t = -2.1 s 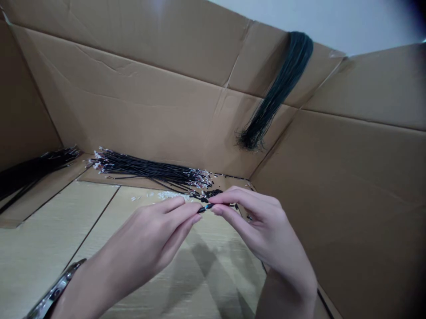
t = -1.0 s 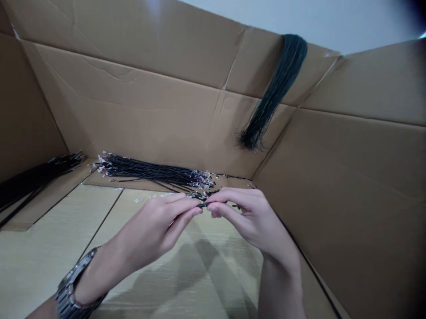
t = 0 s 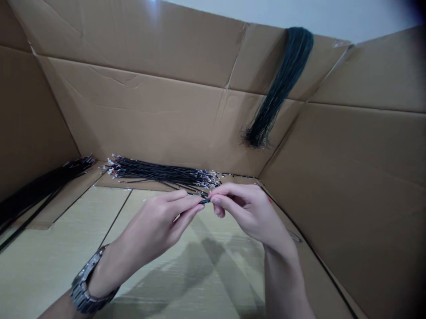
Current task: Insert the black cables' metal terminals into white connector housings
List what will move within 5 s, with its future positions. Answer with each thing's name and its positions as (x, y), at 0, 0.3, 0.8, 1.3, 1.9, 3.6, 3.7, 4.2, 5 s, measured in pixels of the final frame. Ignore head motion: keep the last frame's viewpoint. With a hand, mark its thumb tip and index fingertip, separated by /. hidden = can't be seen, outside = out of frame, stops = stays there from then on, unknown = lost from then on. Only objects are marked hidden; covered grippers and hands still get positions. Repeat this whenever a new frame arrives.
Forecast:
black cable with metal terminals: (204, 201) (203, 202) (123, 270) (115, 282) (117, 280) (197, 264) (194, 259) (210, 239) (159, 252)
left hand: (198, 207)/(204, 210) (198, 207)/(202, 210) (203, 208)/(203, 226) (206, 211)/(204, 231) (202, 207)/(203, 211) (203, 194)/(206, 202) (201, 193)/(204, 204) (213, 190)/(211, 205) (207, 203)/(200, 224)
right hand: (212, 196)/(211, 207) (209, 196)/(211, 210) (210, 204)/(205, 202) (211, 206)/(204, 206) (205, 199)/(217, 217) unknown

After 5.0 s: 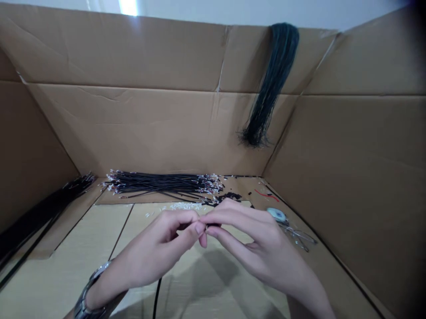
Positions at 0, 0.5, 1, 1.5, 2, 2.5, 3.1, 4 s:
black cable with metal terminals: (158, 289) (167, 285) (170, 274) (173, 278) (160, 292) (156, 289) (149, 284) (150, 291)
small black tube sleeve: (206, 227) (214, 207) (210, 211) (214, 216) (215, 225) (217, 217) (220, 208) (213, 214)
left hand: (207, 223)/(203, 246) (207, 214)/(206, 223) (206, 210)/(205, 220) (211, 217)/(210, 228) (213, 228)/(212, 242) (210, 221)/(202, 204) (202, 220)/(201, 231) (208, 221)/(205, 230)
right hand: (213, 229)/(198, 225) (214, 211)/(212, 209) (212, 217)/(211, 214) (219, 221)/(216, 217) (222, 232)/(218, 230) (216, 232)/(203, 232) (224, 212)/(218, 212) (219, 211)/(222, 220)

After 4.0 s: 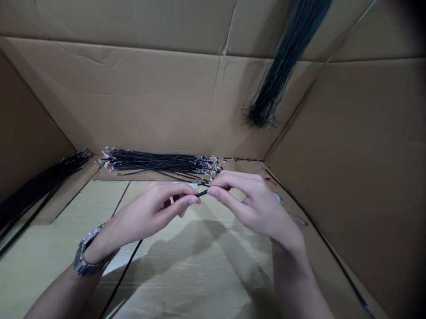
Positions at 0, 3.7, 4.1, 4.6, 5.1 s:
black cable with metal terminals: (130, 261) (170, 289) (204, 271) (209, 273) (209, 271)
left hand: (197, 198)/(194, 207) (169, 200)/(171, 201) (182, 211)/(186, 212) (187, 221)/(188, 221) (187, 222)/(188, 220)
right hand: (209, 189)/(212, 199) (232, 212)/(202, 187) (194, 206)/(195, 210) (189, 219)/(191, 225) (187, 218)/(191, 220)

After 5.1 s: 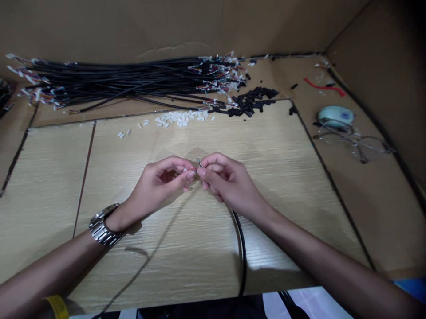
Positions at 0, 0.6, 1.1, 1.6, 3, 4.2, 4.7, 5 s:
black cable with metal terminals: (244, 248) (241, 250) (234, 215) (250, 273) (241, 253) (247, 254) (251, 255) (249, 257)
left hand: (196, 175)/(196, 172) (195, 175)/(195, 171) (194, 175)/(194, 174) (196, 178)/(195, 172) (193, 175)/(192, 171) (187, 171)/(190, 167) (193, 177)/(193, 173) (191, 176)/(189, 174)
right hand: (195, 169)/(201, 171) (201, 168)/(205, 141) unknown

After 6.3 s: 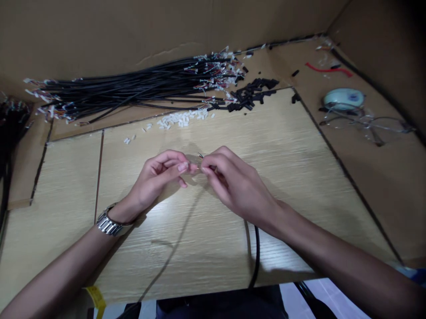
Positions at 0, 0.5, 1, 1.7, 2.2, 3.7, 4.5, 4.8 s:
white connector housing: (188, 167) (190, 175) (191, 178) (190, 175) (191, 174) (192, 174) (191, 170) (194, 179)
left hand: (187, 166)/(187, 164) (189, 175)/(188, 172) (190, 177)/(189, 174) (192, 177)/(188, 174) (192, 176)/(188, 174) (195, 175)/(191, 173) (193, 173)/(190, 169) (193, 183)/(195, 177)
right hand: (207, 172)/(199, 171) (204, 181)/(195, 181) unknown

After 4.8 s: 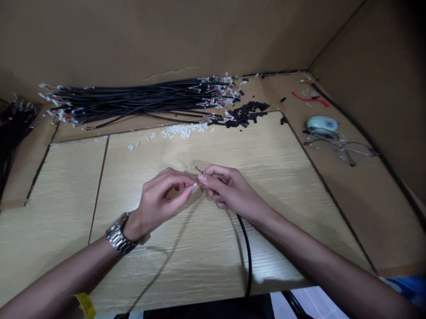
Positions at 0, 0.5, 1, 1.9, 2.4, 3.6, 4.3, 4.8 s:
black cable with metal terminals: (248, 248) (251, 251) (249, 249) (243, 253) (246, 254) (244, 261) stops
left hand: (193, 190)/(196, 184) (194, 198)/(200, 196) (194, 194)/(199, 192) (196, 189)/(199, 188) (196, 189)/(200, 186) (197, 177)/(195, 176) (194, 174)/(194, 173) (196, 174)/(194, 177)
right hand: (196, 178)/(205, 187) (198, 178)/(202, 186) (196, 178)/(204, 186) (198, 172)/(202, 177) (195, 173)/(202, 180) (190, 181)/(195, 189) (199, 175)/(200, 171) (201, 178)/(200, 174)

